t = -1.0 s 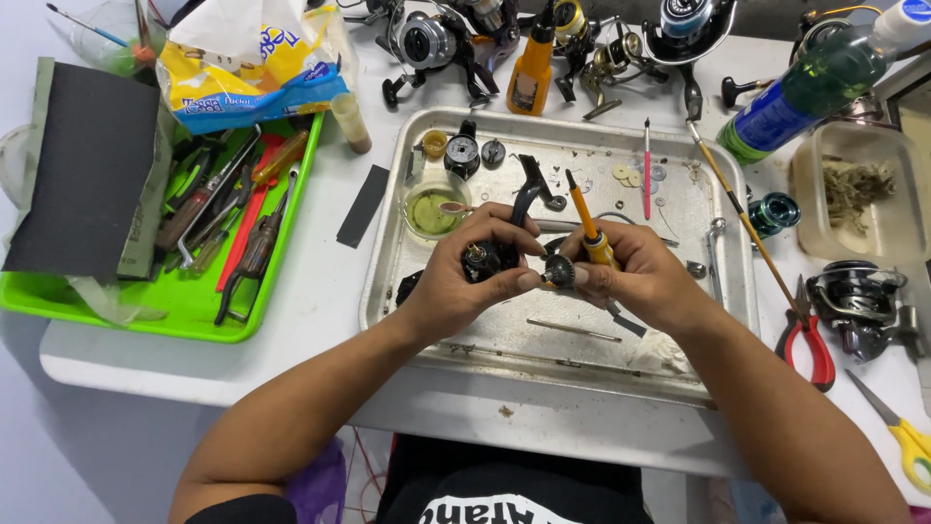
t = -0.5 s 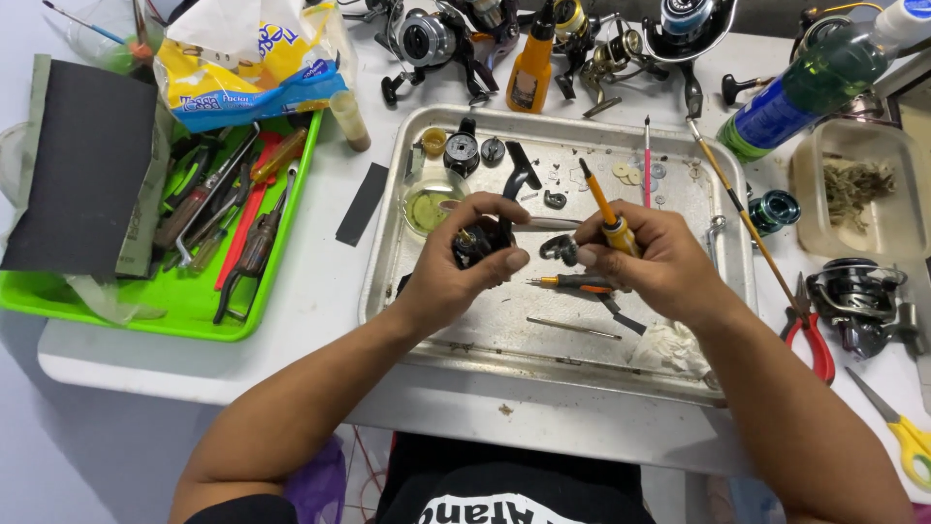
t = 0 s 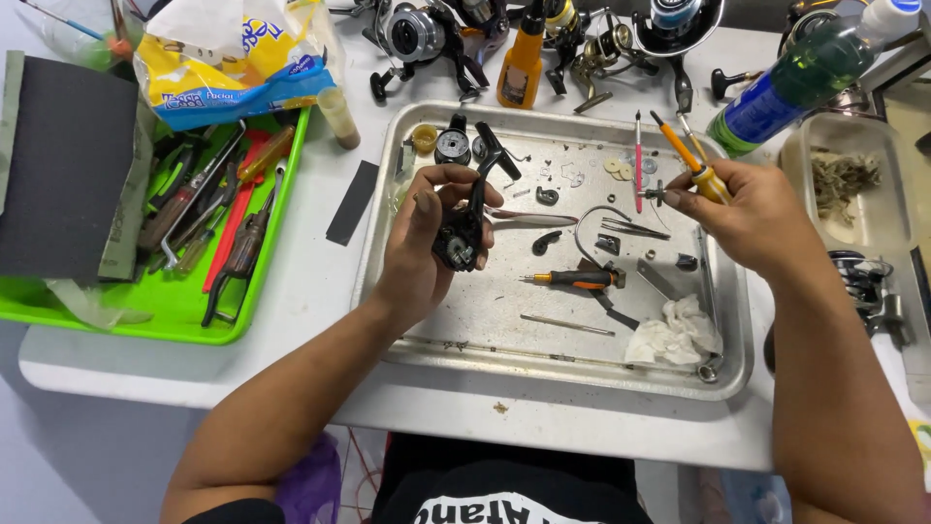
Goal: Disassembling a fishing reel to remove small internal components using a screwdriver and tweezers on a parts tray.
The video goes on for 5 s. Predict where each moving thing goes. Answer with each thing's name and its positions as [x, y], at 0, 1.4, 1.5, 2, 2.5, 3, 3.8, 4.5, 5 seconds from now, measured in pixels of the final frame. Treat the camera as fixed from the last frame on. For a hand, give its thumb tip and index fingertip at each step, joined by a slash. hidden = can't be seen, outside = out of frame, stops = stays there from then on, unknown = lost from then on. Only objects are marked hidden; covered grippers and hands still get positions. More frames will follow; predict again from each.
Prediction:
black fishing reel body: [460, 236] [404, 205] [407, 208] [430, 229] [472, 261] [487, 248] [456, 230] [463, 235] [425, 209]
yellow-handled screwdriver: [701, 173] [566, 230] [536, 231] [537, 232] [620, 217] [607, 241] [648, 242] [631, 248] [656, 269]
small metal drive gear with shaft: [658, 194] [536, 252] [513, 253] [482, 246] stops
left hand: [433, 198]/[471, 183] [314, 160]/[409, 153] [319, 162]/[410, 157] [350, 173]/[445, 176] [416, 194]/[500, 215] [435, 214]/[504, 200] [397, 190]/[459, 167] [407, 194]/[478, 179] [345, 172]/[430, 153]
right hand: [667, 196]/[668, 194] [552, 250]/[552, 248] [525, 254]/[531, 254] [536, 260]/[521, 242] [597, 222]/[596, 235] [585, 247]/[589, 239] [647, 259]/[655, 250] [591, 307]/[596, 291] [677, 235]/[673, 228]

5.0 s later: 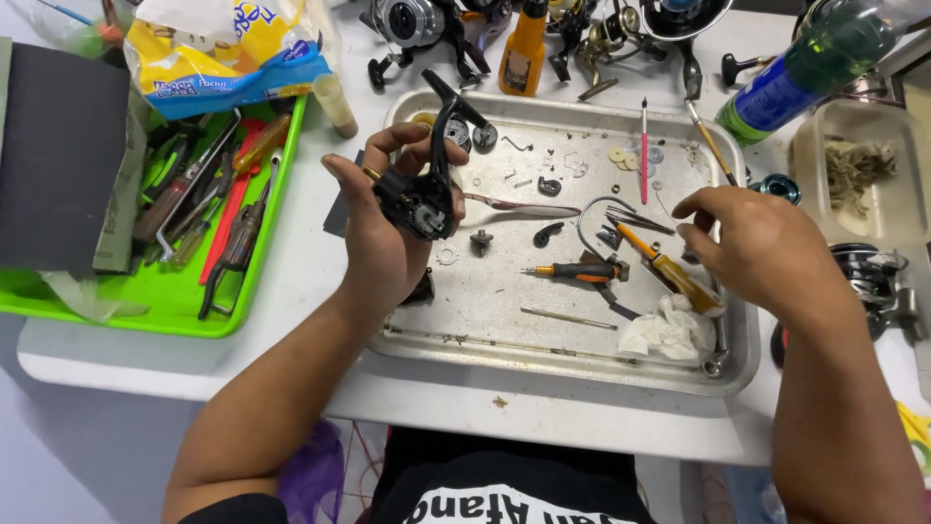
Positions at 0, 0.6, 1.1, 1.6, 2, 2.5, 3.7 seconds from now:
black fishing reel body: [420, 201] [396, 190] [360, 170] [413, 195] [474, 236] [493, 262] [496, 276]
metal tweezers: [640, 221] [640, 221] [640, 221] [625, 216] [593, 232] [555, 280] [570, 269]
left hand: [336, 163]/[426, 142] [300, 152]/[398, 128] [248, 142]/[354, 105] [319, 160]/[410, 138] [418, 210]/[481, 178] [437, 206]/[518, 201] [451, 224]/[540, 220]
right hand: [684, 227]/[679, 219] [705, 296]/[714, 293] [708, 253]/[703, 237] [648, 222]/[655, 217] [606, 248]/[595, 207] [582, 275]/[560, 264] [594, 277]/[592, 254]

